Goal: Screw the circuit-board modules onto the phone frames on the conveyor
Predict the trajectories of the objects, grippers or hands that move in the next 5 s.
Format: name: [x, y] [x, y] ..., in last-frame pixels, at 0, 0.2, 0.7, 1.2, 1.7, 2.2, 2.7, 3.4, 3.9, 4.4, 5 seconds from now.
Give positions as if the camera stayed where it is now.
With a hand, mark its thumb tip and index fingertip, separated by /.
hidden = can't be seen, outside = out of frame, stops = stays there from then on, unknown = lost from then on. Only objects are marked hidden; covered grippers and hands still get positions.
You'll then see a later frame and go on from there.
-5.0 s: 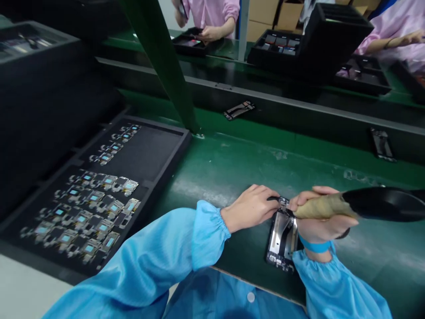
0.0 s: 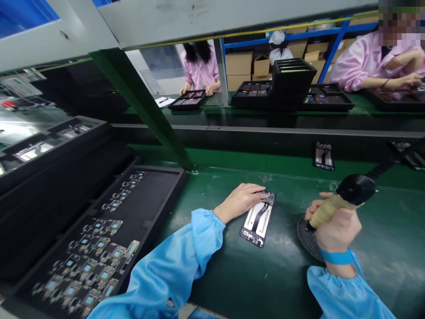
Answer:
electric screwdriver with taped grip: [342, 200] [341, 200] [342, 201] [363, 214] [339, 212] [368, 215] [357, 204] [314, 212] [365, 207] [350, 201] [348, 203]
black phone frame with silver plate: [258, 219] [261, 218] [267, 250] [277, 268] [277, 269] [277, 268] [281, 266] [282, 269] [281, 266] [283, 268] [285, 275]
small circuit-board module: [267, 198] [269, 197] [274, 225] [273, 236] [271, 235] [273, 235] [274, 230] [269, 233] [272, 231] [276, 234] [272, 246]
left hand: [262, 201]/[267, 197] [264, 203]/[269, 197] [269, 229]/[273, 221] [278, 244]/[282, 235] [277, 243]/[283, 234] [277, 242]/[282, 235] [271, 239]/[273, 236] [273, 240]/[273, 236] [271, 237]/[271, 237] [276, 246]/[282, 224] [279, 264]/[287, 232]
right hand: [352, 210]/[324, 197] [348, 207]/[323, 196] [354, 212]/[324, 198] [372, 227]/[329, 203] [342, 227]/[311, 204] [374, 228]/[332, 203] [365, 218]/[329, 200] [316, 226]/[291, 205] [377, 222]/[333, 198] [359, 217]/[323, 198] [352, 217]/[321, 199]

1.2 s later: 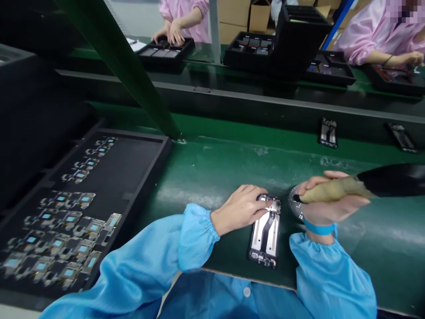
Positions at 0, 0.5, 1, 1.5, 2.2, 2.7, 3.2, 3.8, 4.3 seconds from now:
electric screwdriver with taped grip: [362, 185] [337, 183] [365, 185] [353, 177] [314, 183] [363, 178] [347, 173] [346, 175] [326, 193]
black phone frame with silver plate: [266, 231] [266, 232] [266, 232] [271, 229] [270, 232] [270, 230] [274, 232] [278, 237] [268, 225]
small circuit-board module: [271, 206] [271, 206] [271, 206] [273, 203] [272, 204] [273, 203] [276, 207] [282, 218] [267, 199]
left hand: [269, 212]/[272, 204] [268, 211]/[274, 204] [268, 211]/[272, 204] [262, 208]/[264, 205] [264, 209]/[264, 205] [263, 206]/[262, 206] [268, 214]/[276, 195] [272, 229]/[284, 201] [260, 194]/[264, 183]
right hand: [371, 196]/[327, 175] [341, 196]/[308, 176] [371, 197]/[329, 175] [361, 189]/[324, 173] [317, 196]/[289, 177] [374, 192]/[330, 171] [354, 188]/[319, 171] [349, 188]/[316, 172] [336, 213]/[298, 183]

